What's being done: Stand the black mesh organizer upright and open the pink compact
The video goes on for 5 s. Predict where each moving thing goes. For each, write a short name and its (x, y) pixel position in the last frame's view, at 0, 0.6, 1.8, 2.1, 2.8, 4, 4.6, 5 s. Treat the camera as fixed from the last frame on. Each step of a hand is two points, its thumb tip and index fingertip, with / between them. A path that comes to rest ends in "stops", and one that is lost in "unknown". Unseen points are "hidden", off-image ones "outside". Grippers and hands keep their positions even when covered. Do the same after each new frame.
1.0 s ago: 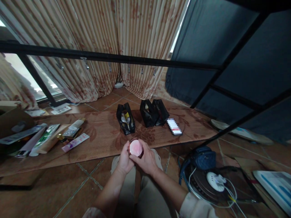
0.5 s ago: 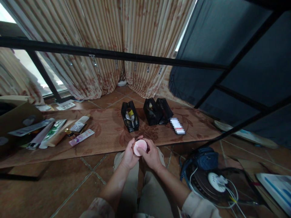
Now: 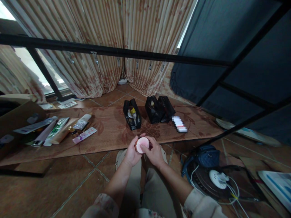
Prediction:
right hand: (142, 146)/(143, 138) (141, 150)/(143, 138) (142, 144)/(142, 140) (138, 151)/(141, 138) (139, 152)/(141, 140) (145, 143)/(142, 137) (147, 142)/(142, 138) (142, 148)/(142, 139)

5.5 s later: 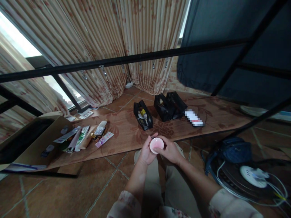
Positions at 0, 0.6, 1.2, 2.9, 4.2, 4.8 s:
round pink compact: (157, 145) (158, 147) (156, 145) (160, 144) (164, 145) (161, 148)
left hand: (150, 136)/(157, 134) (154, 140)/(157, 134) (151, 136)/(157, 134) (150, 133)/(148, 131) (145, 115)/(142, 112) (143, 108)/(141, 107)
right hand: (156, 148)/(156, 138) (157, 146)/(155, 140) (160, 140)/(155, 140) (160, 149)/(159, 134) (164, 148)/(162, 137) (162, 150)/(160, 139)

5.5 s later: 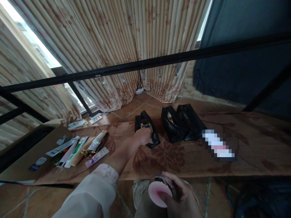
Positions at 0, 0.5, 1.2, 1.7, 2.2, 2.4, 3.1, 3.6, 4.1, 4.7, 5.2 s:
round pink compact: (161, 191) (161, 188) (162, 185) (164, 185) (160, 189) (160, 190) (158, 186) stops
black mesh organizer pouch: (147, 129) (149, 130) (147, 144) stops
left hand: (150, 138)/(152, 133) (145, 139)/(146, 138) (142, 164)/(136, 153) (170, 196)/(155, 170) (166, 196)/(151, 174) (165, 195)/(152, 175) (162, 194)/(150, 173) stops
right hand: (162, 195)/(162, 176) (162, 192)/(163, 173) (164, 184)/(165, 169) (170, 183)/(166, 172) (163, 202)/(165, 177) (165, 196)/(164, 177) (169, 196)/(162, 175) (169, 197)/(161, 175) (163, 196)/(161, 174) (156, 196)/(162, 174) (156, 196)/(161, 174)

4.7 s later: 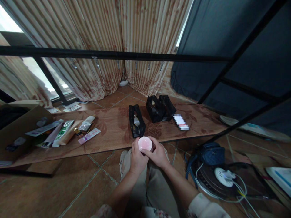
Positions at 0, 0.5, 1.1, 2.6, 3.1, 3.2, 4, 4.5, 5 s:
right hand: (143, 150)/(147, 138) (144, 150)/(147, 138) (144, 149)/(147, 138) (147, 146)/(147, 139) (149, 145)/(147, 139) (149, 144)/(147, 139) (148, 145)/(147, 139) (146, 149)/(147, 139) (144, 150)/(147, 139)

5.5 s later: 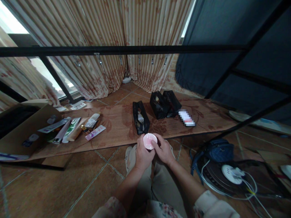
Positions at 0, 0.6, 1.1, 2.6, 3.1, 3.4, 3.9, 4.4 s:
right hand: (153, 142)/(152, 135) (157, 140)/(152, 135) (157, 141)/(153, 135) (155, 141)/(153, 135) (152, 144)/(153, 134) (150, 146)/(153, 134) (151, 146)/(152, 135) (153, 142)/(151, 142)

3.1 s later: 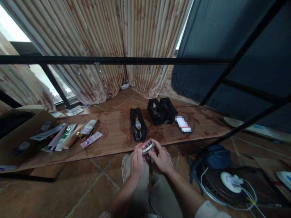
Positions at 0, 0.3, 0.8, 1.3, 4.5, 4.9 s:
left hand: (139, 150)/(143, 145) (139, 150)/(143, 147) (141, 149)/(146, 150) (138, 149)/(143, 148) unknown
right hand: (149, 152)/(150, 141) (147, 154)/(150, 141) (148, 154)/(150, 143) (150, 149)/(149, 150) (147, 154)/(151, 139) (147, 154)/(151, 138)

